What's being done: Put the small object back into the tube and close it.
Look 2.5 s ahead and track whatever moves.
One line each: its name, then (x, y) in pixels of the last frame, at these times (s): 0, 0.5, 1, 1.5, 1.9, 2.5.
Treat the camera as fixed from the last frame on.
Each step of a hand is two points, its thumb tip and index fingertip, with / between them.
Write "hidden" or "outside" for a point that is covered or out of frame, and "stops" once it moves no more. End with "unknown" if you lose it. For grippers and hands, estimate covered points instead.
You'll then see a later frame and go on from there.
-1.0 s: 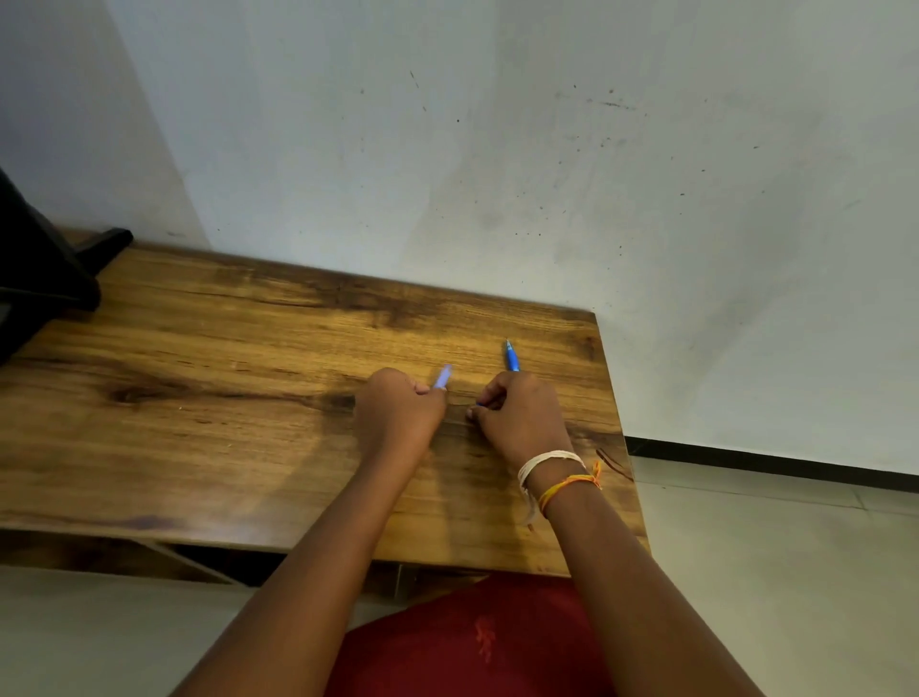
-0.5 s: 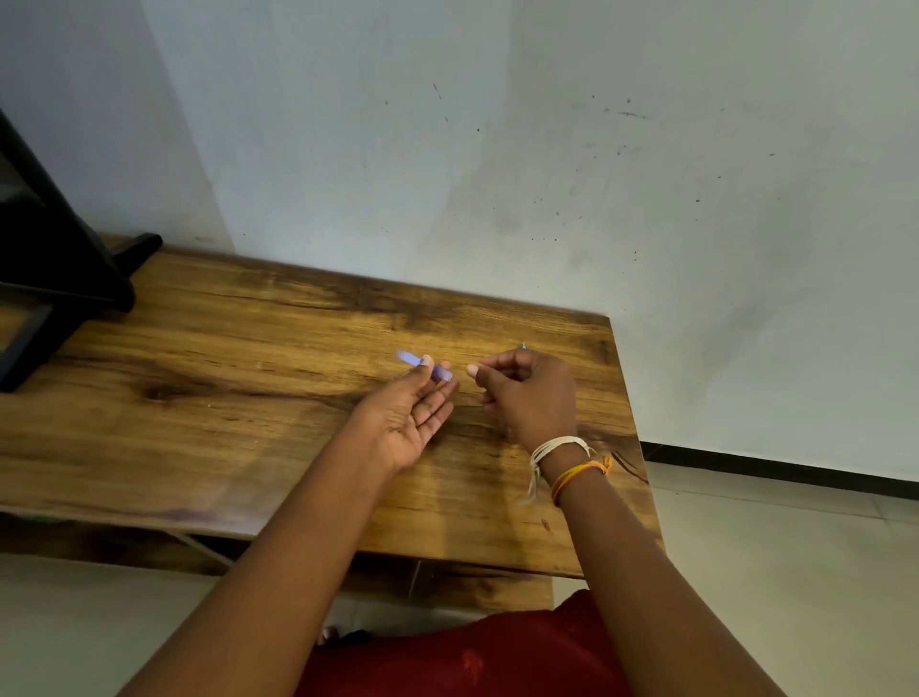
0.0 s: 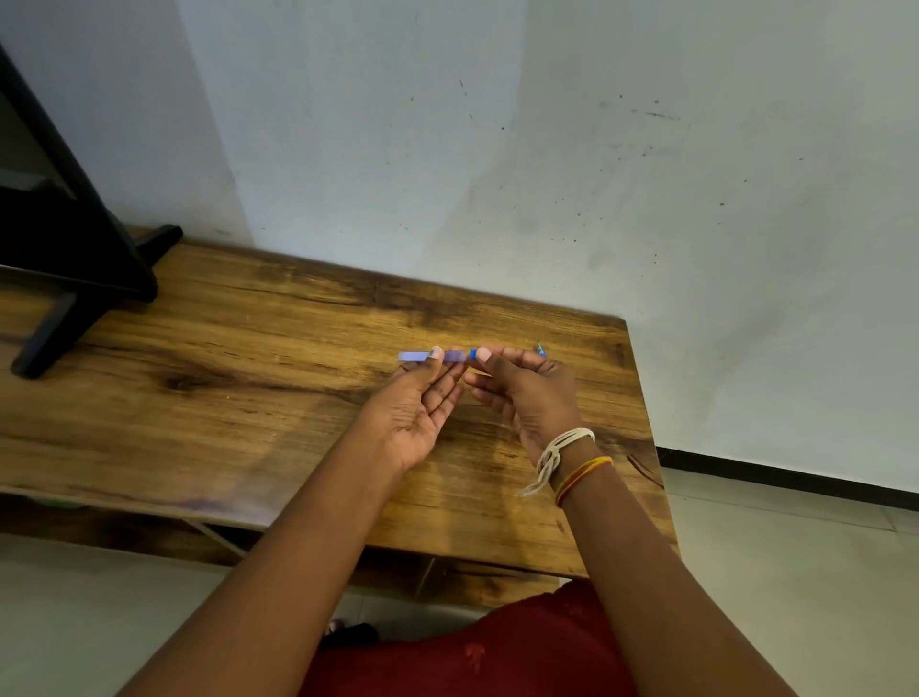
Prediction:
translucent purple tube: (432, 356) (435, 355) (436, 350) (459, 367) (464, 358) (460, 354)
small blue cap: (472, 354) (468, 361) (463, 367) (460, 400) (469, 388) hidden
blue pen: (541, 351) (541, 351) (541, 351) (545, 377) (531, 355) (500, 356)
left hand: (446, 352)/(455, 352) (448, 352)/(450, 349) (456, 354)/(458, 358) (457, 382)/(458, 384) (469, 367)/(463, 373) (458, 361)/(454, 354)
right hand: (475, 352)/(478, 351) (471, 357)/(474, 357) (469, 370)/(472, 369) (544, 404)/(575, 406) (525, 385)/(528, 383) (494, 376)/(501, 376)

